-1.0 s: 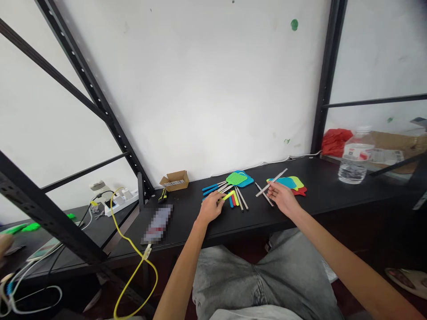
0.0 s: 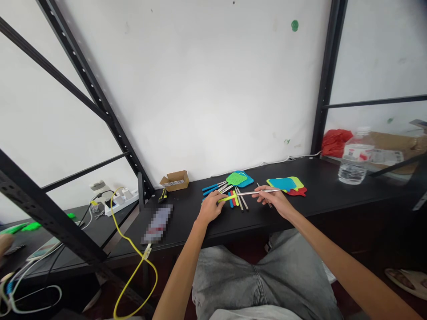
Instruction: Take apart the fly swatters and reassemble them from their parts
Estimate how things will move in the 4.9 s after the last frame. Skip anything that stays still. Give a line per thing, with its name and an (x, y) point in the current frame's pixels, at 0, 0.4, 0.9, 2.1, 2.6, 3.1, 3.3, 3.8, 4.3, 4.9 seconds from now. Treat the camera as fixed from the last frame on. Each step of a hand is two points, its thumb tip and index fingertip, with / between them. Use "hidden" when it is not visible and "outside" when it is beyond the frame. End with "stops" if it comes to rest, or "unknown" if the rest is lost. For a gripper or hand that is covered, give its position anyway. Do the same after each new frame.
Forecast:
metal telescopic rod: (259, 192) (258, 193) (252, 190) (245, 193) (244, 191) (245, 193) stops
yellow swatter head: (296, 182) (296, 182) (296, 182) (296, 182) (295, 181) (293, 182) (292, 182) (292, 183) (285, 183) (290, 185)
blue swatter head: (282, 183) (282, 183) (282, 183) (282, 183) (282, 183) (282, 183) (282, 183) (286, 187) (286, 193) (286, 195)
yellow swatter head: hidden hidden hidden hidden (274, 190) (274, 190) (274, 190) (278, 193) (287, 203) (293, 204)
left hand: (224, 201)/(229, 197) (225, 201)/(229, 197) (223, 199)/(227, 197) (218, 196)/(223, 194) stops
right hand: (260, 191)/(256, 191) (258, 193)/(253, 193) (263, 188)/(260, 185) (272, 183)/(270, 180) (296, 186)/(304, 186) (302, 185)/(304, 187) (299, 185)/(304, 187) (296, 185)/(303, 186) (294, 185)/(303, 185) (300, 185)/(303, 182)

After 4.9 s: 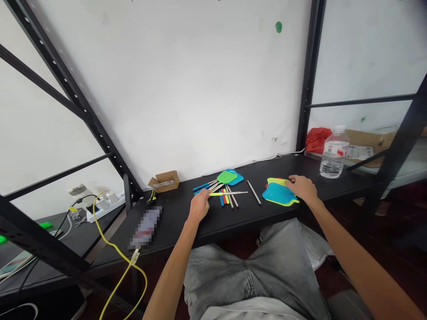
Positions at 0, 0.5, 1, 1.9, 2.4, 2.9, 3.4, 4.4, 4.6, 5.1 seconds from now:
yellow handle grip: (216, 194) (216, 194) (212, 193) (205, 197) (207, 197) (208, 196) (209, 196) (210, 197) (210, 198) (202, 190)
metal telescopic rod: (235, 193) (235, 193) (232, 186) (231, 185) (234, 185) (233, 185) (233, 186) (231, 187) (230, 188) (216, 177)
yellow swatter head: (277, 181) (283, 176) (292, 161) (265, 170) (258, 170) (260, 171) (259, 173) (255, 176) (255, 175) (232, 161)
left hand: (207, 195)/(213, 194) (207, 195)/(213, 194) (206, 195)/(211, 193) (207, 196)/(211, 194) (208, 196)/(212, 195) (208, 196)/(212, 196) (208, 196)/(212, 195) (211, 199)/(213, 196) (211, 199)/(213, 197) (201, 193)/(203, 191)
right hand: (286, 181)/(289, 178) (286, 177)/(292, 177) (298, 166)/(296, 164) (268, 176)/(269, 176) (253, 182)/(252, 181) (252, 183)/(252, 181) (252, 184)/(253, 182) (247, 187)/(247, 188) (246, 187)/(246, 187) (247, 186)/(246, 184)

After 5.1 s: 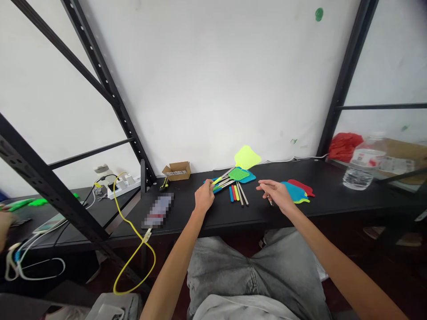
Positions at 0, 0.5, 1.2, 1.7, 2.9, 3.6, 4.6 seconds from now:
yellow handle grip: (216, 182) (214, 182) (208, 191) stops
metal telescopic rod: (228, 172) (224, 175) (226, 182) stops
yellow swatter head: (247, 158) (239, 165) (241, 173) stops
metal telescopic rod: (269, 198) (269, 198) (264, 187) (259, 192) (266, 182) (267, 180) (264, 178)
left hand: (212, 186)/(213, 184) (208, 185)/(209, 185) (226, 193)/(229, 189) (232, 201)/(230, 199) (221, 195)/(226, 193) stops
right hand: (260, 184)/(258, 183) (265, 186)/(263, 186) (267, 189)/(265, 188) (264, 197)/(262, 195) (267, 184)/(264, 184) stops

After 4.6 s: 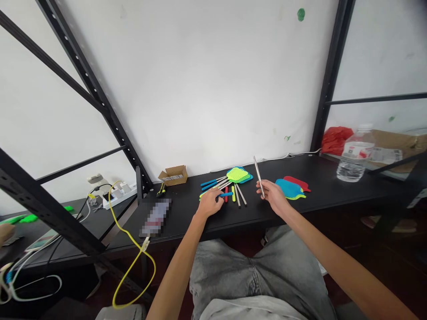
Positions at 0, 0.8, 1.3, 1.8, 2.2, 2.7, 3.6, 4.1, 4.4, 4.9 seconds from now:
metal telescopic rod: (259, 177) (263, 182) (256, 188) (256, 189) (256, 190) (255, 192) (248, 183) (243, 183) (239, 185) (237, 183)
left hand: (220, 198)/(224, 198) (221, 198)/(224, 197) (221, 199)/(225, 196) (221, 199)/(226, 196) (222, 200)/(228, 196) (223, 198)/(228, 194) (219, 194)/(223, 189) stops
right hand: (260, 182)/(258, 183) (257, 184)/(257, 185) (252, 189)/(247, 189) (251, 189)/(246, 189) (250, 191)/(243, 191) (247, 194)/(241, 191) (265, 182)/(264, 177) (260, 185)/(256, 178) (255, 187)/(250, 181) (279, 192)/(286, 178)

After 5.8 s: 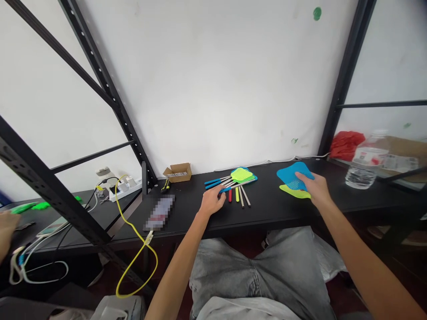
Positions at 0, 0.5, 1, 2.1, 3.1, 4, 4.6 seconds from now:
blue handle grip: (224, 190) (225, 191) (226, 191) (224, 191) (223, 194) (217, 184) (219, 189)
metal telescopic rod: (242, 183) (244, 187) (243, 186) (241, 186) (238, 189) (229, 177) (228, 184)
blue swatter head: (295, 175) (273, 177) (270, 178) (269, 179) (265, 182) (244, 166) (241, 173)
left hand: (223, 193)/(227, 188) (224, 194)/(227, 190) (223, 194)/(227, 191) (223, 195)/(226, 192) (224, 196)/(227, 194) (215, 187)/(218, 184) (214, 188)/(215, 186)
right hand: (296, 174)/(299, 176) (276, 180)/(284, 183) (271, 184)/(275, 185) (268, 185)/(272, 186) (265, 190)/(263, 193) (259, 190)/(256, 186) (259, 191)/(256, 188)

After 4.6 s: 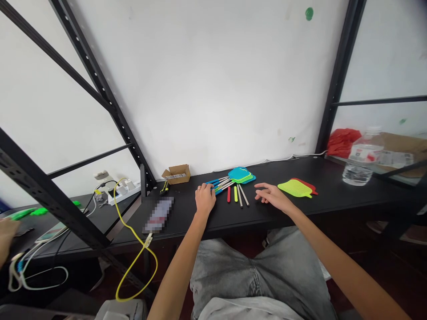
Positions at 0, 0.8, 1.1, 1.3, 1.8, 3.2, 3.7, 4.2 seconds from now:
blue handle grip: (218, 190) (218, 191) (203, 198) stops
metal telescopic rod: (244, 195) (244, 195) (244, 195) (244, 195) (244, 195) (256, 182) (267, 188) (257, 190)
left hand: (212, 189)/(214, 187) (213, 190)/(216, 189) (229, 200)/(232, 195) (231, 202)/(230, 201) (225, 202)/(228, 197) stops
right hand: (257, 191)/(255, 188) (262, 189)/(260, 186) (281, 188)/(287, 177) (283, 191)/(289, 181) (277, 184)/(281, 178) (255, 194)/(256, 197) (255, 191)/(250, 192) (258, 188)/(255, 190)

